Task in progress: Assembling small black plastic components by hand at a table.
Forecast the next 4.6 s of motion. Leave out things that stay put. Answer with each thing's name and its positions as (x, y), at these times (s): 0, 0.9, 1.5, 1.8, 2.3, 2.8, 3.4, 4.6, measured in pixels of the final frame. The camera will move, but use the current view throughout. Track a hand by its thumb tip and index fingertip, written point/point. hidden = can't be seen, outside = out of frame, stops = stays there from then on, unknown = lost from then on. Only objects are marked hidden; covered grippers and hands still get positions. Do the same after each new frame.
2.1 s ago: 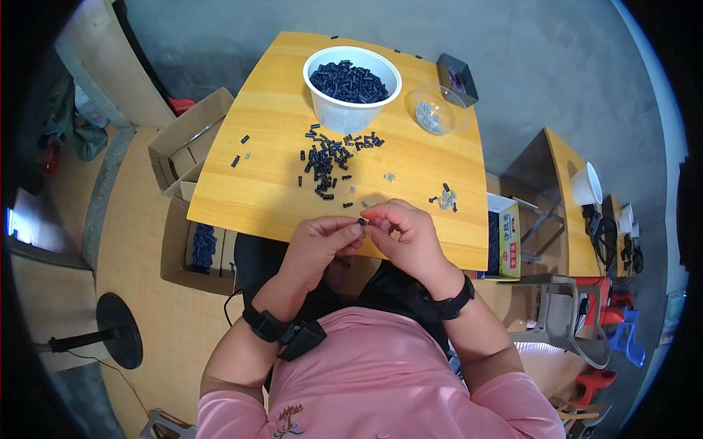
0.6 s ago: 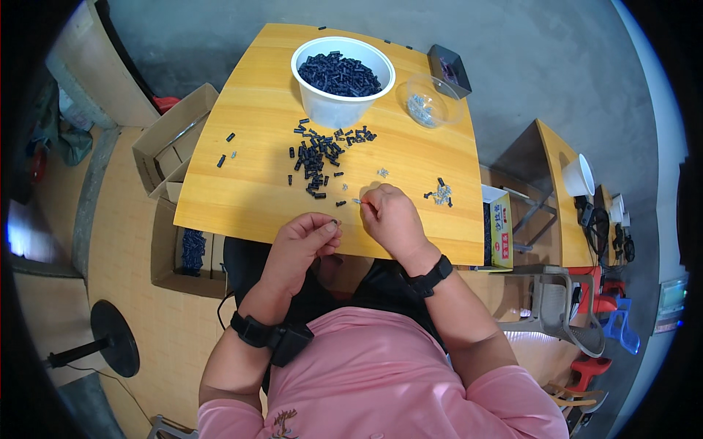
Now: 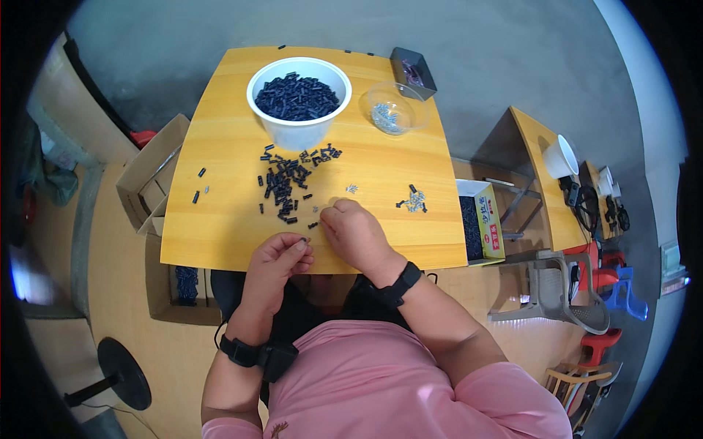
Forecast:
small black plastic housing: (304, 240) (300, 227) (303, 225) (312, 227) (312, 227) (315, 230) (329, 247) (303, 240)
tiny silver metal spring: hidden hidden hidden hidden (330, 223) (316, 227) hidden hidden
left hand: (300, 242)/(305, 241) (297, 231)/(299, 227) (299, 229)/(303, 222) (308, 233)/(309, 224) (313, 234)/(316, 218) (302, 233)/(306, 229) (323, 246)/(330, 244) (300, 246)/(302, 240)
right hand: (331, 222)/(330, 223) (361, 198)/(361, 197) (359, 199)/(360, 199) (361, 203)/(360, 200) (335, 226)/(329, 218) (322, 232)/(319, 226) (331, 253)/(323, 237) (316, 195)/(315, 191)

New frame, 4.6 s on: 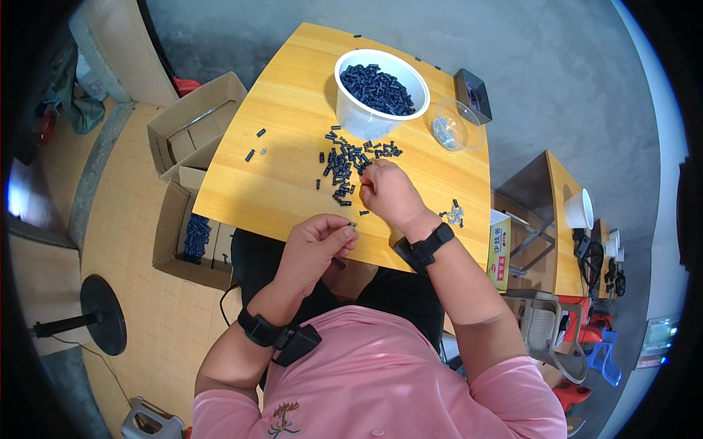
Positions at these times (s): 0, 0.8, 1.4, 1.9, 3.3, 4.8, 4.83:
small black plastic housing: (353, 225) (373, 231) (376, 234) (374, 229) (363, 224) hidden hidden
left hand: (349, 229)/(351, 225) (370, 235)/(373, 230) (372, 239)/(377, 235) (372, 236)/(371, 228) (365, 228)/(362, 223) (364, 269)/(370, 269) (363, 270)/(370, 270)
right hand: (368, 185)/(367, 182) (380, 225)/(376, 218) (384, 231)/(379, 222) (385, 228)/(381, 218) (369, 223)/(367, 217) (366, 282)/(376, 272) (364, 284)/(374, 273)

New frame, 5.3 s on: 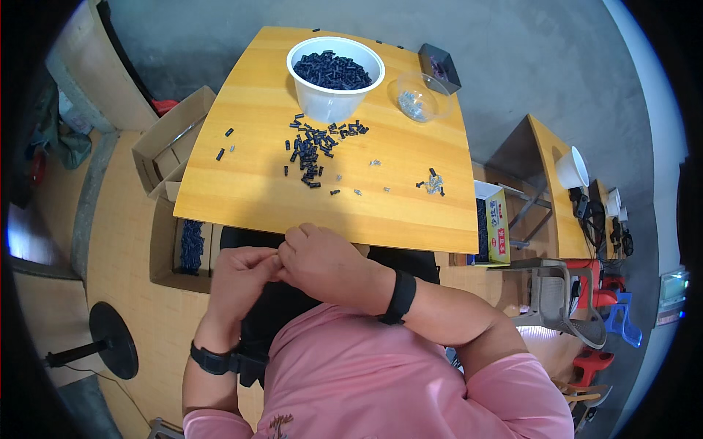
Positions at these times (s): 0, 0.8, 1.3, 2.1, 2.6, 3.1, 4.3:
left hand: (277, 257)/(283, 255) (183, 217)/(184, 209) (322, 197)/(322, 189) (324, 201)/(325, 196) (319, 200)/(320, 193) (314, 192)/(317, 179) (338, 214)/(341, 204)
right hand: (285, 277)/(295, 261) (372, 194)/(376, 193) (362, 187)/(365, 187) (389, 163)/(388, 162) (377, 164)/(379, 166) (354, 204)/(354, 203) (353, 208)/(354, 204)

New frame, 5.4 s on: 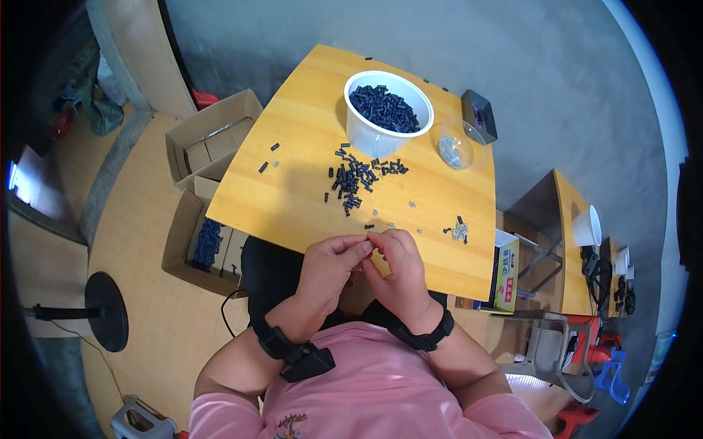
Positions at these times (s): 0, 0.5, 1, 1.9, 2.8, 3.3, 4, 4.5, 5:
small black plastic housing: (367, 239) (360, 242) (354, 244) (359, 247) (383, 257) (381, 259) (377, 255) (372, 250) (377, 255)
small black plastic insert: (369, 226) (369, 226) (369, 226) hidden (386, 253) (383, 254) hidden hidden hidden
left hand: (366, 245)/(370, 240) (361, 250)/(370, 249) (349, 246)/(356, 248) (356, 251)/(362, 249) (379, 262)/(382, 257) (376, 263)/(381, 263) (369, 260)/(377, 261) (360, 252)/(370, 253) (366, 254)/(380, 256)
right hand: (370, 257)/(373, 236) (368, 260)/(370, 243) (371, 252)/(371, 232) (383, 227)/(381, 218) (391, 250)/(387, 242) (387, 258)/(383, 247) (381, 258)/(377, 245) (372, 267)/(369, 244) (368, 266)/(379, 243)

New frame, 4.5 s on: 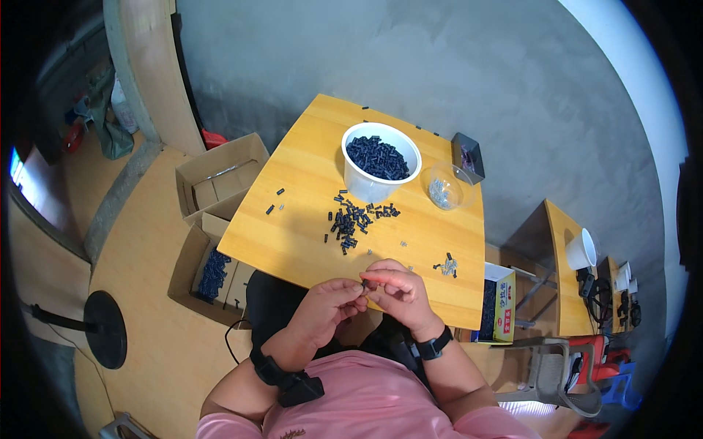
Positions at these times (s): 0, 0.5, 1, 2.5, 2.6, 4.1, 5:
left hand: (355, 286)/(364, 287) (360, 288)/(373, 289) (356, 289)/(363, 293) (333, 326)/(337, 322) (331, 326)/(335, 321) (284, 259)/(286, 253) (359, 287)/(360, 274)
right hand: (366, 299)/(363, 278) (363, 298)/(372, 277) (366, 298)/(369, 281) (335, 334)/(345, 327) (333, 335)/(343, 328) (355, 239)/(357, 238) (360, 299)/(362, 284)

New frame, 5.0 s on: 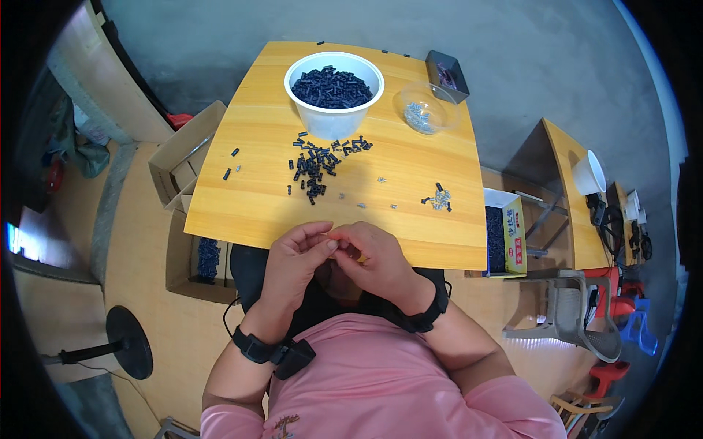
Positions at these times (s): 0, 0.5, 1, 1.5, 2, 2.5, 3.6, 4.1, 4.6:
small black plastic housing: hidden (328, 242) (320, 238) (330, 220) (354, 214) (352, 213) stops
left hand: (333, 241)/(333, 225) (322, 245)/(328, 244) (318, 241)/(323, 237) (329, 224)/(332, 219) (353, 218)/(353, 210) stops
right hand: (336, 254)/(334, 236) (340, 249)/(339, 234) (372, 207)/(372, 205) (368, 207)/(371, 204) (409, 207)/(408, 203) (402, 208)/(402, 206) (394, 184)/(396, 182) (387, 165)/(386, 163) (403, 158)/(403, 158)

